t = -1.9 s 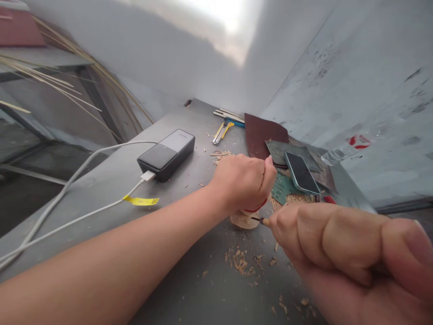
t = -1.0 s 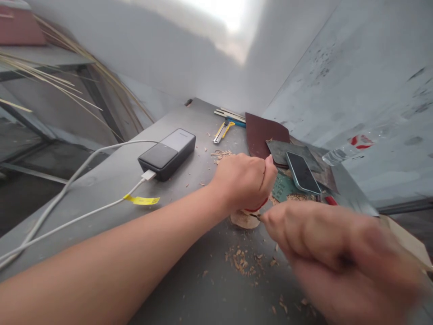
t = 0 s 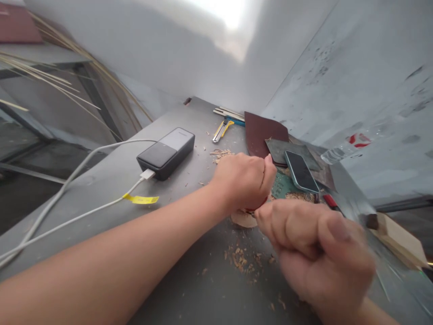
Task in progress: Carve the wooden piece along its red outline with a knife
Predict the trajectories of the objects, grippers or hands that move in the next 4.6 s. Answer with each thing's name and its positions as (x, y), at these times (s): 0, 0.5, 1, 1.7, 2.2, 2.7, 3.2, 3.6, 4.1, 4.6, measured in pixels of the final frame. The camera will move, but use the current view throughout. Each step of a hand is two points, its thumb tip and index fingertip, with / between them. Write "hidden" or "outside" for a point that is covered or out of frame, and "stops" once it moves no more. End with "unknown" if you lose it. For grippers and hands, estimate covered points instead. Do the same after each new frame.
wooden piece with red flower and outline: (250, 204) (250, 205) (248, 207) (249, 208) (247, 209) (250, 203) (254, 195) (254, 191) (271, 170) (268, 166)
carving knife with wooden handle: (254, 213) (264, 220) (254, 215) (255, 214) (253, 216) (268, 219) hidden hidden hidden (341, 198)
left hand: (270, 161)/(256, 182) (270, 161)/(257, 181) (270, 161)/(257, 181) (269, 160)/(256, 180) (269, 161)/(256, 179) (265, 159)/(253, 180) (270, 167)/(253, 181) (267, 163)/(258, 175) (277, 150)/(269, 151) (275, 127)/(277, 149)
right hand: (347, 202)/(324, 263) (345, 210)/(339, 273) (325, 202)/(319, 262) (329, 201)/(322, 254) (325, 202)/(321, 256) (358, 192)/(350, 252) (280, 183)/(292, 209) (259, 220)/(259, 187) (281, 177)/(273, 162) (360, 155)/(314, 172)

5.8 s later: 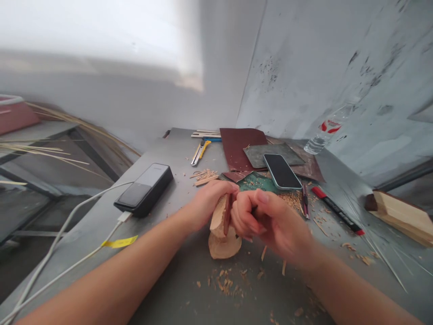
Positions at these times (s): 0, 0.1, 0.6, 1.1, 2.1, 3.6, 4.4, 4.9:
wooden piece with red flower and outline: (221, 217) (221, 218) (221, 223) (223, 226) (225, 208) (225, 233) stops
carving knife with wooden handle: (257, 210) (260, 212) (271, 210) (255, 214) hidden (271, 236) (271, 236) (276, 222)
left hand: (239, 187)/(230, 201) (242, 189)/(232, 202) (250, 190)/(242, 204) (241, 177)/(249, 199) (243, 189)/(239, 195) (256, 204)/(252, 214) (255, 206)/(251, 215) (252, 206)/(249, 214)
right hand: (256, 188)/(258, 231) (260, 185)/(258, 233) (275, 180)/(274, 229) (233, 232)/(233, 213) (260, 171)/(265, 207) (274, 216)/(293, 256) (272, 223)/(282, 249) (281, 199)/(284, 234)

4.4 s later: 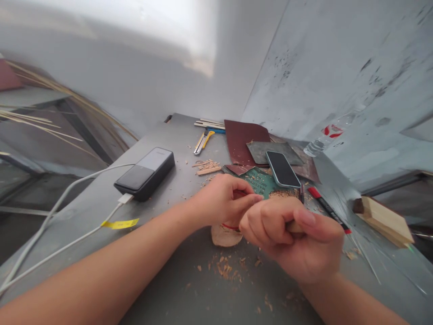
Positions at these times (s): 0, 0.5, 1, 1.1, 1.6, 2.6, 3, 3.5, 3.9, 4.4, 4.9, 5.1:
wooden piece with red flower and outline: (230, 224) (232, 222) (233, 209) (233, 209) (233, 210) (231, 207) (232, 208) (231, 208) (232, 209) (232, 208) (224, 208) (226, 207)
carving knife with wooden handle: (291, 227) (293, 214) (280, 218) (280, 221) (298, 255) (260, 246) (256, 244) (265, 242) (271, 246) (279, 235) (284, 230) (269, 235)
left hand: (261, 199)/(254, 207) (258, 199)/(253, 207) (253, 178)/(263, 189) (251, 175)/(263, 191) (250, 169)/(265, 203) (245, 172)/(259, 200) (245, 172)/(259, 200) (246, 174)/(259, 201) (246, 174)/(259, 202) (246, 174)/(261, 202) (250, 176)/(255, 197) (253, 173)/(249, 192)
right hand: (301, 214)/(296, 240) (304, 193)/(297, 226) (282, 204)/(285, 233) (282, 208)/(286, 236) (295, 232)/(296, 266) (266, 239)/(276, 258) (266, 228)/(276, 255) (266, 238)/(277, 250) (265, 238)/(279, 255) (288, 231)/(288, 243) (285, 204)/(293, 240) (271, 223)/(281, 249)

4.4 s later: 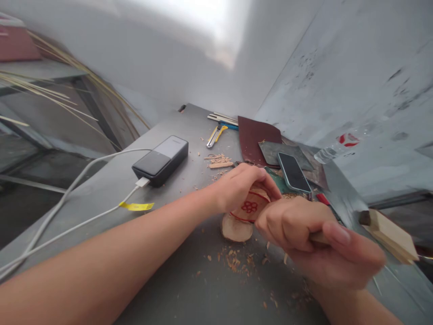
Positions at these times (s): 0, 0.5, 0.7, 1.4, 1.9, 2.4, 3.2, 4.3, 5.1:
wooden piece with red flower and outline: (250, 205) (243, 204) (242, 204) (243, 201) (245, 207) (246, 209) (246, 211) stops
carving knife with wooden handle: (315, 237) (320, 233) (302, 235) (316, 229) (310, 217) (269, 229) (240, 227) (240, 227) (246, 228)
left hand: (267, 173)/(280, 203) (272, 176)/(275, 197) (275, 173)/(267, 192) (271, 171)/(260, 189) (269, 178)/(246, 192) (270, 174)/(242, 188) (268, 174)/(251, 197) stops
right hand: (337, 234)/(317, 247) (333, 207)/(322, 243) (313, 224)/(310, 251) (331, 203)/(320, 243) (314, 201)/(308, 230) (407, 222)/(356, 272) (331, 256)/(310, 278) (324, 247)/(312, 271) (329, 231)/(313, 263)

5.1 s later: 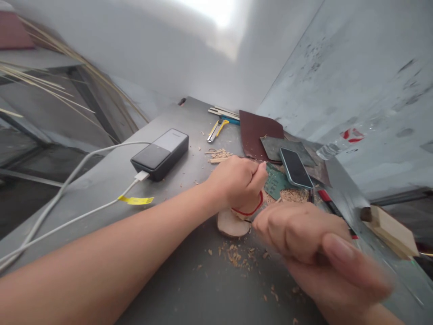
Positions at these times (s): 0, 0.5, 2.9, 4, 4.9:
carving knife with wooden handle: (251, 222) (246, 221) (247, 214) stops
left hand: (269, 165)/(252, 190) (271, 168)/(252, 191) (267, 164)/(244, 181) (266, 163)/(249, 185) (265, 163)/(250, 184)
right hand: (347, 226)/(322, 259) (345, 251)/(316, 275) (303, 279)/(314, 299) unknown

